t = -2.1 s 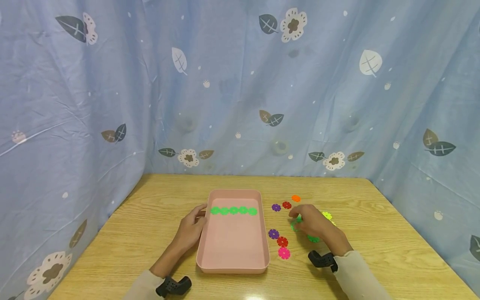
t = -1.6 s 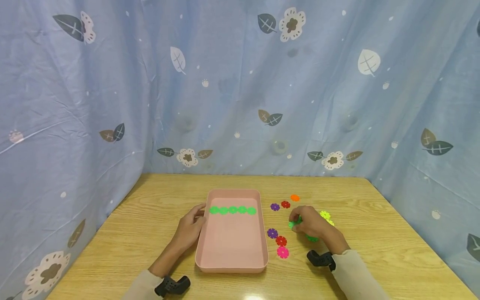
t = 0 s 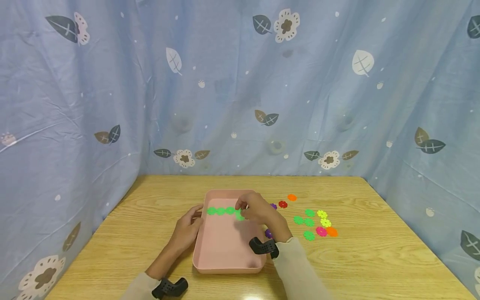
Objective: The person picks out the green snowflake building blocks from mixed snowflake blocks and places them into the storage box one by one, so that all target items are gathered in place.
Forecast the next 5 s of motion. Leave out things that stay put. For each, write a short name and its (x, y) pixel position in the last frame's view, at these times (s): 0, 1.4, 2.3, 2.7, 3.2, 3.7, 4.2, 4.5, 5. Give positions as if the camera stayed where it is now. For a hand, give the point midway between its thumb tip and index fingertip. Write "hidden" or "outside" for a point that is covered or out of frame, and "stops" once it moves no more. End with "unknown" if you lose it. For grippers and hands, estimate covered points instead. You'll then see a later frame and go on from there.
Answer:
green snowflake block: (241, 216) (212, 220) stops
right hand: (241, 213) (215, 215) (220, 211) (229, 205) (249, 204) (276, 206) (291, 211) (295, 216) (297, 221)

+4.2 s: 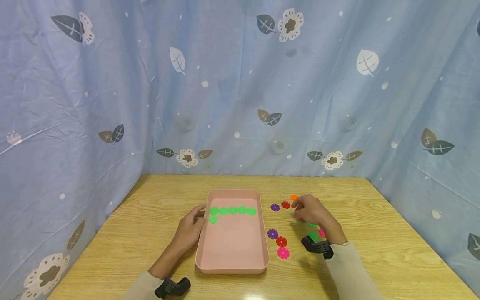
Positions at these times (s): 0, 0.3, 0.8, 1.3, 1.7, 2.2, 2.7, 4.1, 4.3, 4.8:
green snowflake block: (302, 221) (302, 221) (300, 220) (300, 221) (300, 220) (299, 218) hidden (231, 207) (227, 210) (225, 217)
right hand: (294, 213) (299, 218) (300, 223) (301, 223) (301, 223) (299, 221) (293, 209) (230, 207) (228, 210) (227, 215)

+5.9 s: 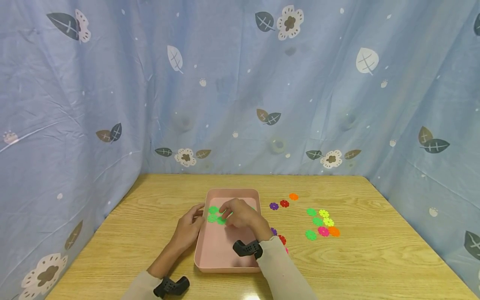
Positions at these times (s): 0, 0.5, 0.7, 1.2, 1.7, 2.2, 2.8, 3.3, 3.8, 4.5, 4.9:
right hand: (223, 221) (224, 222) (224, 221) (233, 213) (247, 208) (266, 204) (294, 204) (302, 205) (312, 209) stops

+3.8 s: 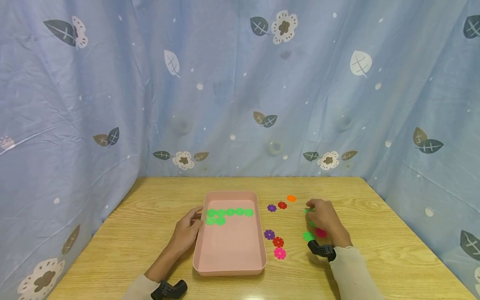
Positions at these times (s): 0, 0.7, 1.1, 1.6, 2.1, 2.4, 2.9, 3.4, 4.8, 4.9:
green snowflake block: (309, 212) (309, 213) (309, 212) (308, 202) (291, 197) (276, 196) (250, 197) (238, 203) (230, 221) (230, 222)
right hand: (309, 210) (309, 215) (310, 213) (310, 201) (293, 196) (277, 195) (251, 196) (239, 202) (235, 218) (235, 217)

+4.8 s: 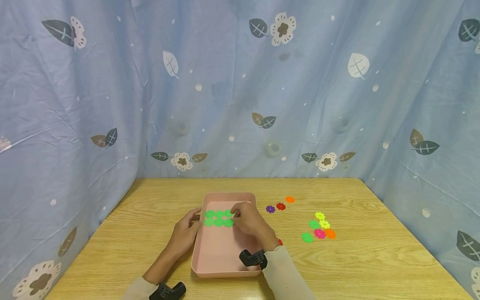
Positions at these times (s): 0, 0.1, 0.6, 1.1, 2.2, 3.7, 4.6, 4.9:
right hand: (234, 219) (234, 218) (232, 223) (232, 223) (270, 204) (313, 224) stops

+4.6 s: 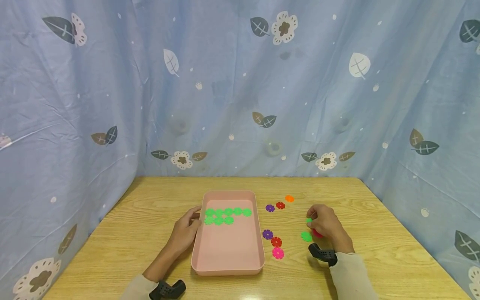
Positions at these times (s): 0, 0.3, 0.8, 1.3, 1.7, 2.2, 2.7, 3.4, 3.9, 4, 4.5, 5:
green snowflake block: (310, 221) (309, 220) (309, 220) (310, 219) (310, 219) (303, 204) (274, 190) (242, 205) (240, 213) (239, 214) (239, 217) (239, 219)
right hand: (310, 223) (310, 223) (309, 223) (311, 222) (311, 217) (306, 200) (276, 186) (243, 202) (241, 212) (241, 212) (241, 215) (241, 217)

